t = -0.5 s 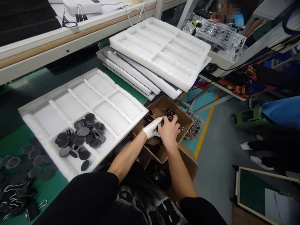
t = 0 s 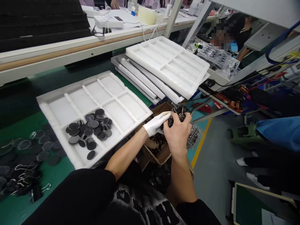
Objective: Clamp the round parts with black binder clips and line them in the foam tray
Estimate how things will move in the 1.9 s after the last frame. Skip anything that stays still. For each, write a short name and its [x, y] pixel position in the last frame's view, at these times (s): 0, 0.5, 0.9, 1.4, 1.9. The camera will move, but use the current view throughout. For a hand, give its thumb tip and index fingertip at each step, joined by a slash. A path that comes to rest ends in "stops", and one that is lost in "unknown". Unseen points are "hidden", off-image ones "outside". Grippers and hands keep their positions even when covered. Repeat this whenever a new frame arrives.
handful of black binder clips: [177, 115] [124, 97] outside [10, 160] [17, 162]
left hand: [170, 114]/[173, 113] [116, 101]/[122, 96] outside outside/[8, 153] outside/[5, 159]
right hand: [168, 120]/[170, 114] [115, 115]/[114, 104] outside [10, 170]/[2, 160] [29, 169]/[14, 157]

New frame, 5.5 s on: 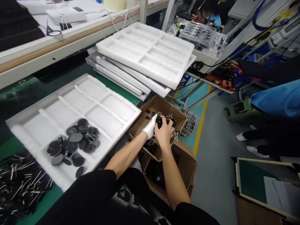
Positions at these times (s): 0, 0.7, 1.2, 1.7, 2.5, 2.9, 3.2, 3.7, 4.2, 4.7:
handful of black binder clips: [163, 122] [154, 103] [23, 128] outside outside outside outside stops
right hand: [158, 124]/[161, 116] [146, 111]/[151, 95] [4, 149]/outside outside outside outside [13, 219]/outside [51, 214]/[37, 214] [56, 207]/[44, 205] [64, 201]/[58, 194]

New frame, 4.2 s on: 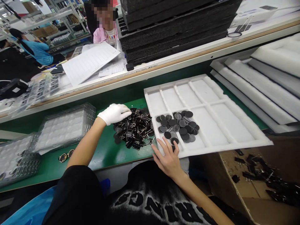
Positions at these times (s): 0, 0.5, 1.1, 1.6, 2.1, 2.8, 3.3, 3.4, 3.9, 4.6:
rose-gold watch case: [72, 154] [72, 154] [72, 154] [72, 154] [81, 154] [96, 144] [101, 138] [102, 137] [100, 138] [159, 137]
dark round disc: hidden hidden hidden hidden hidden [187, 122] [192, 118] [190, 120] [159, 135] [160, 135]
left hand: [131, 112]/[131, 113] [115, 107]/[124, 108] [132, 105]/[134, 107] [114, 115]/[119, 106] [96, 153]/[88, 151] [94, 151]/[88, 147] [106, 138]/[99, 136] [107, 137]/[101, 136] [105, 135]/[98, 131] [157, 135]/[159, 128]
right hand: [153, 152]/[151, 145] [159, 154]/[159, 146] [159, 151]/[157, 146] [180, 121]/[180, 111] [181, 124]/[179, 118] [185, 122]/[185, 120] [193, 120]/[193, 115] [192, 121]/[192, 116] [163, 131]/[160, 132] [162, 137]/[167, 129]

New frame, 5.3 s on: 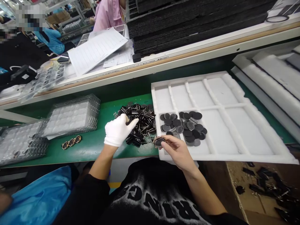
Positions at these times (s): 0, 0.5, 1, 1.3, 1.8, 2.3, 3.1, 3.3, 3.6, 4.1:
rose-gold watch case: [159, 142] [157, 133] [166, 139] [173, 135] [170, 135] [180, 130] [160, 136] [161, 138] [165, 140] [176, 137]
dark round disc: [160, 142] [159, 133] [167, 140] [173, 135] [170, 135] [166, 136] [160, 137] [161, 139] [165, 142] [177, 136]
black binder clip: [130, 120] [147, 130] [157, 137] [161, 135] [162, 138] [179, 139] [160, 145] [164, 144] [174, 141] [188, 136]
black binder clip: hidden hidden hidden hidden hidden hidden [152, 128] [153, 131] [155, 135] [167, 138]
left hand: [136, 119]/[127, 124] [144, 123]/[143, 133] [159, 146]/[146, 145] [159, 142]/[147, 144] [158, 145]/[146, 147] [143, 127]/[140, 129] [146, 120]/[147, 124] [151, 131]/[146, 130] [157, 144]/[140, 135] [158, 144]/[146, 139]
right hand: [160, 142]/[157, 139] [161, 133]/[157, 131] [168, 139]/[163, 138] [174, 135]/[170, 132] [171, 135]/[168, 131] [183, 128]/[178, 129] [159, 137]/[154, 134] [158, 138]/[154, 136] [161, 141]/[156, 140] [176, 140]/[170, 139]

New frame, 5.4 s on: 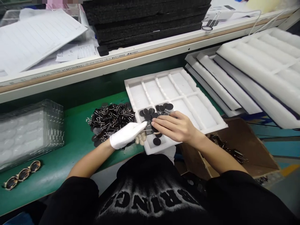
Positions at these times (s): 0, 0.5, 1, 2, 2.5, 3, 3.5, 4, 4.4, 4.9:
rose-gold watch case: hidden [158, 126] [148, 107] [136, 84] stops
black binder clip: hidden [165, 123] [153, 105] [140, 83] stops
black binder clip: [149, 128] [151, 123] [142, 105] [132, 84] stops
rose-gold watch case: [35, 166] [35, 166] [35, 166] [35, 166] [35, 166] [52, 160] [68, 153] [74, 138] stops
left hand: [147, 122]/[145, 138] [155, 128]/[148, 131] unknown
right hand: [156, 129]/[153, 123] [165, 128]/[162, 123] [156, 129]/[157, 118] [164, 125]/[162, 119] [169, 121]/[168, 120] unknown

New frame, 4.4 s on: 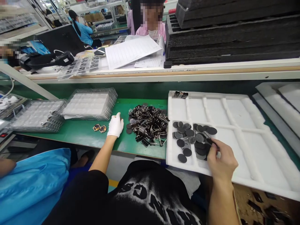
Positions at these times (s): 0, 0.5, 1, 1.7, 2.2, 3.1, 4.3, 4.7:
rose-gold watch case: [119, 117] [122, 116] [154, 124] [170, 135] [173, 140] [178, 142] [154, 123] hidden
dark round disc: [208, 137] [207, 137] [170, 139] [168, 136] [170, 141] [172, 145] hidden hidden
black binder clip: hidden hidden hidden hidden hidden [160, 121] [159, 122] [163, 131]
left hand: [123, 120]/[120, 114] [119, 112]/[123, 113] [154, 127]/[156, 117] [164, 136]/[168, 129] [166, 142]/[169, 134] [157, 121]/[156, 125] [157, 104]/[162, 120] [170, 134]/[167, 129]
right hand: [214, 145]/[211, 139] [213, 145]/[211, 138] [174, 141]/[178, 133] [170, 150]/[163, 143] [169, 145]/[168, 139] [176, 144]/[172, 142] [151, 134]/[153, 129] unknown

